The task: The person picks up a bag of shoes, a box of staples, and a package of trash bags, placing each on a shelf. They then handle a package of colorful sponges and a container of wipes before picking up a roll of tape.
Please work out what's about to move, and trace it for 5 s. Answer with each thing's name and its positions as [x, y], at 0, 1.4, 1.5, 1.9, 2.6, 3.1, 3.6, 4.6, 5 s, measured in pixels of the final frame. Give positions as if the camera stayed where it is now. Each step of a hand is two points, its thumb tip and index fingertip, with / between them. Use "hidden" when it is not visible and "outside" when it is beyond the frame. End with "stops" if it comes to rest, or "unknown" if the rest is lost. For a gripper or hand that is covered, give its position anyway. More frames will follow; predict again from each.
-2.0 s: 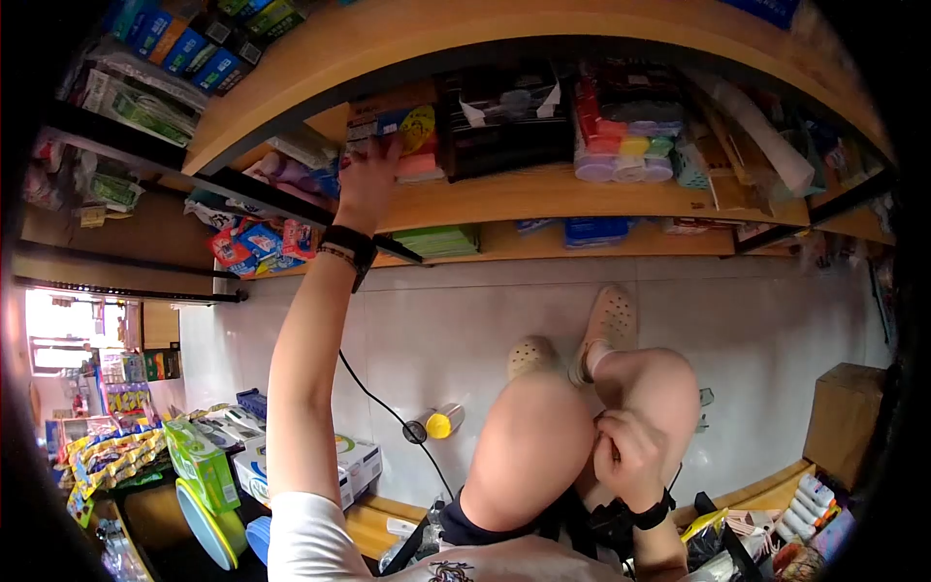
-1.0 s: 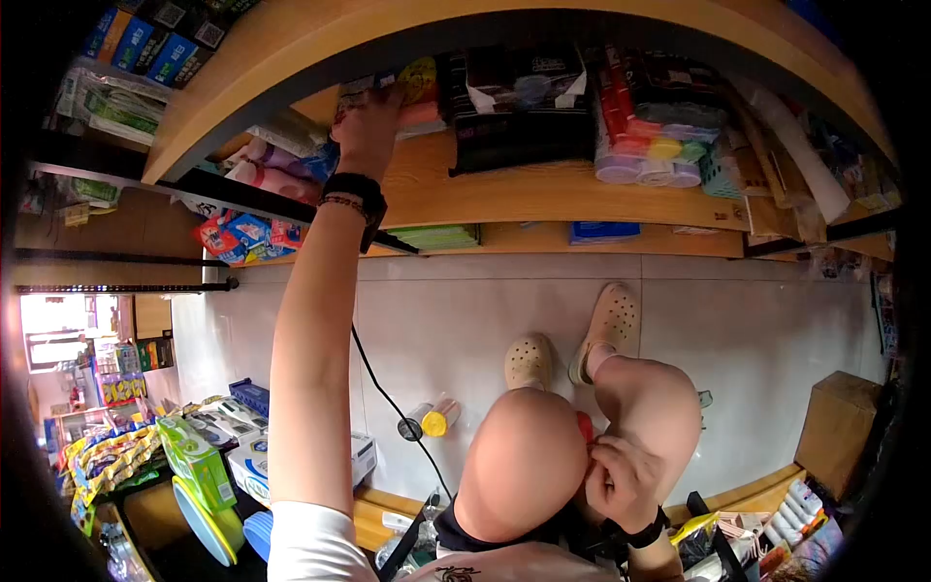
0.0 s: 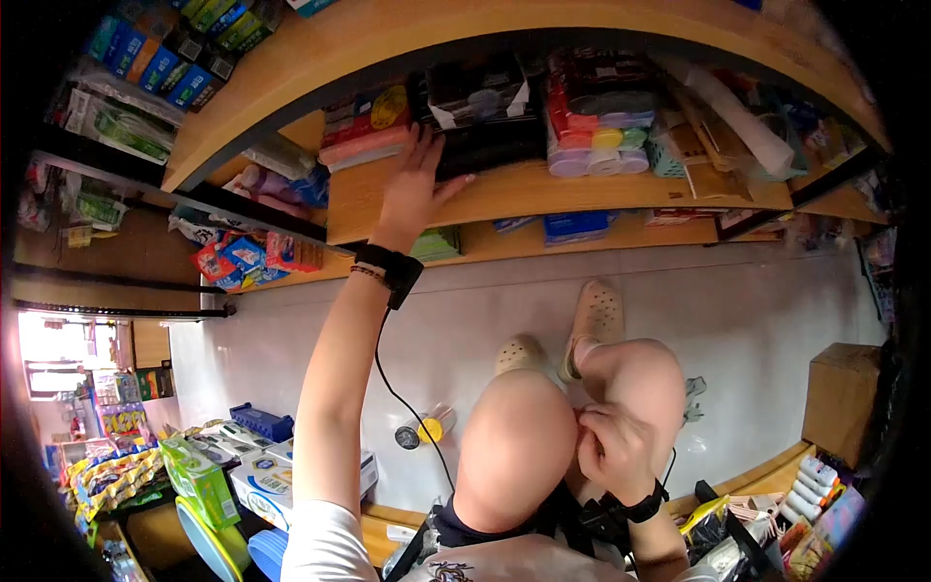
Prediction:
left hand: [463, 175]/[440, 135] [543, 554]/[545, 525] [558, 544]/[574, 514] [564, 562]/[579, 534] [533, 546]/[538, 514] [474, 511]/[442, 472] [423, 454]/[388, 428] [442, 439]/[418, 420] [437, 435]/[417, 417]
right hand: [587, 429]/[584, 417] [571, 515]/[588, 484] [570, 515]/[603, 488] [561, 533]/[621, 501] [519, 565]/[575, 495] [440, 549]/[435, 511] [398, 513]/[370, 467] [423, 462]/[406, 414] [433, 465]/[417, 422]

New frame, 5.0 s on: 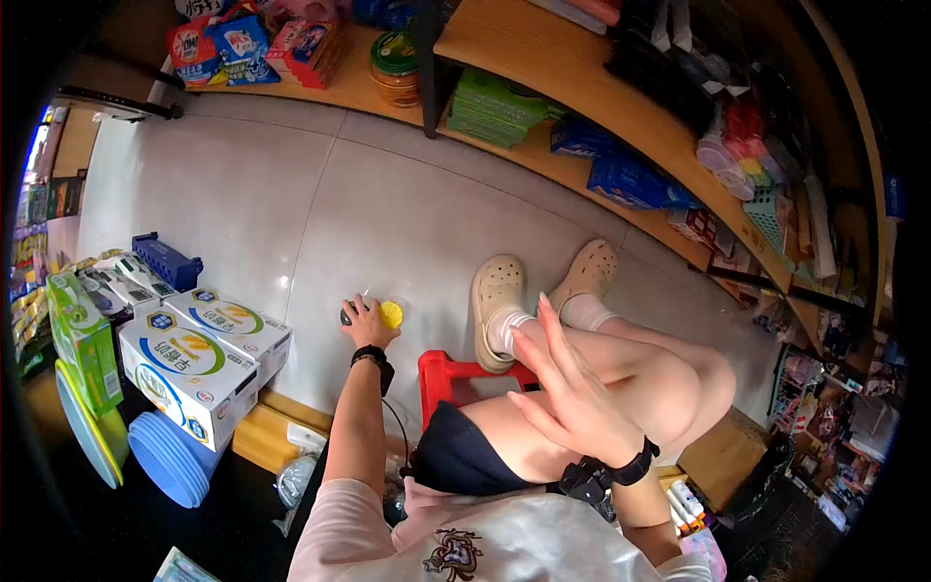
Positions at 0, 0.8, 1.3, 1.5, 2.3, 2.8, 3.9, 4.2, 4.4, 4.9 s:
white canister with black lid: [352, 311] [441, 404] [525, 415] [565, 406] [684, 460] [685, 471] [667, 164] [589, 6] [577, 2] [657, 13]
red canister with yellow lid: [390, 313] [480, 363] [581, 375] [649, 345] [699, 335] [700, 367] [728, 311] [701, 279] [702, 269] [713, 284]
left hand: [394, 333]/[375, 304] [468, 409]/[453, 334] [524, 456]/[497, 341] [558, 431]/[552, 357] [660, 465]/[702, 466] [649, 478]/[705, 489] [632, 174]/[647, 68] [581, 15]/outside [575, 11]/outside [743, 344]/[780, 256]
right hand: [522, 397]/[521, 334] [528, 417]/[524, 361] [582, 413]/[652, 359] [627, 410]/[699, 333] [683, 404]/[713, 322] [688, 436]/[714, 332] [725, 378]/[698, 281] [703, 347]/[683, 256] [705, 331]/[683, 249] [648, 336]/[663, 276]

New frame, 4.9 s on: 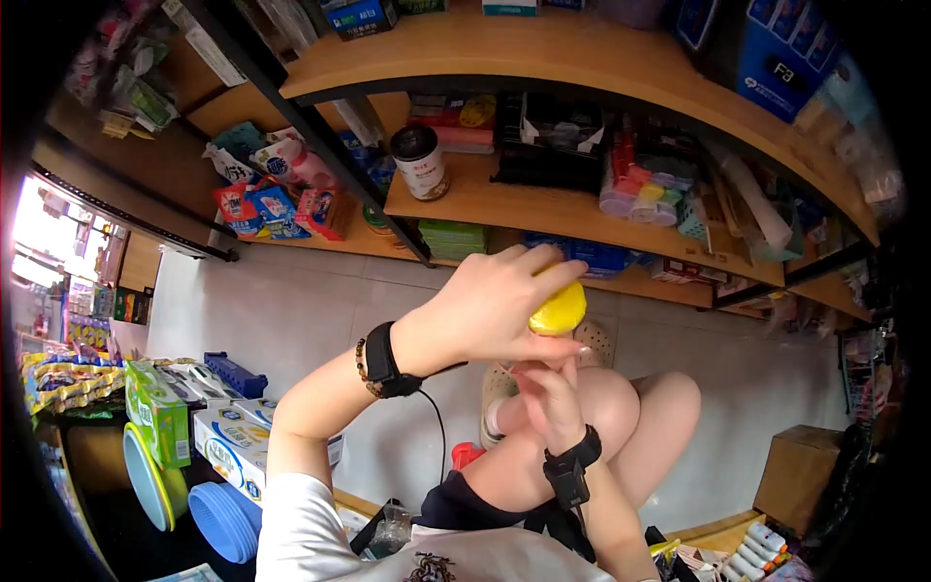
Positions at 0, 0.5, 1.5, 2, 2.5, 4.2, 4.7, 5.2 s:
red canister with yellow lid: [554, 314] [487, 184] [469, 157] [463, 153] stops
left hand: [565, 350]/[578, 266] [504, 211]/[505, 162] [477, 163]/[465, 111] [439, 160]/[429, 170] [274, 372]/[285, 395] [411, 387]/[398, 390] [395, 323]/[386, 337] [380, 343]/[374, 360]
right hand: [520, 370]/[542, 324] [542, 363]/[546, 306] [524, 358]/[522, 320] [525, 356]/[543, 343] [513, 383]/[544, 394] [495, 399]/[522, 410] [481, 407]/[509, 418] [495, 407]/[517, 417]

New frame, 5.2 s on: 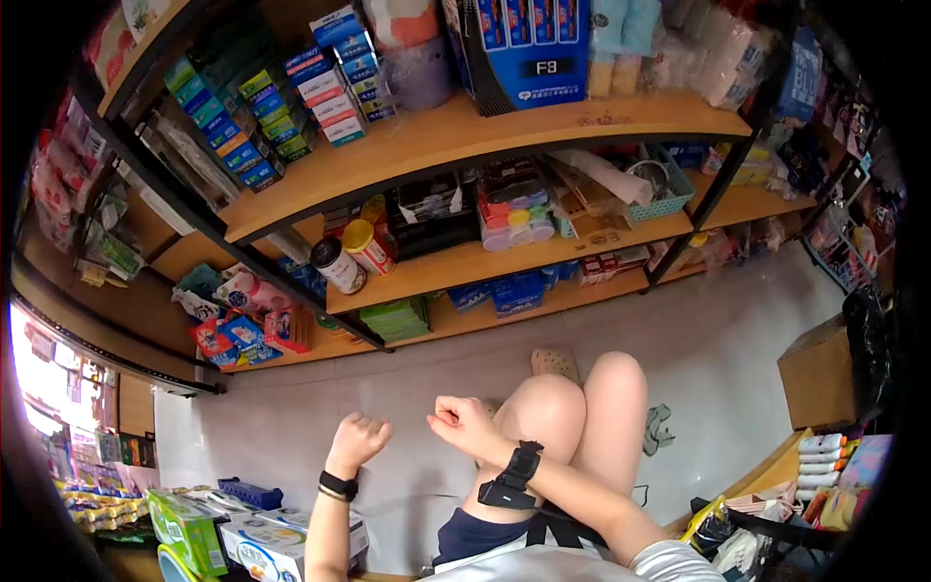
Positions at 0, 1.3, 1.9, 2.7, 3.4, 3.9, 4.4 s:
left hand: [348, 409]/[346, 422] [332, 448]/[316, 413] [356, 458]/[352, 461] [397, 429]/[390, 432] [368, 444]/[355, 432] [354, 438]/[313, 399] [345, 285]/[316, 248]
right hand: [433, 421]/[454, 424] [687, 398]/[711, 354] [672, 429]/[670, 432] [675, 404]/[663, 409] [620, 341]/[622, 339] [614, 384]/[616, 372] [579, 391]/[579, 381]

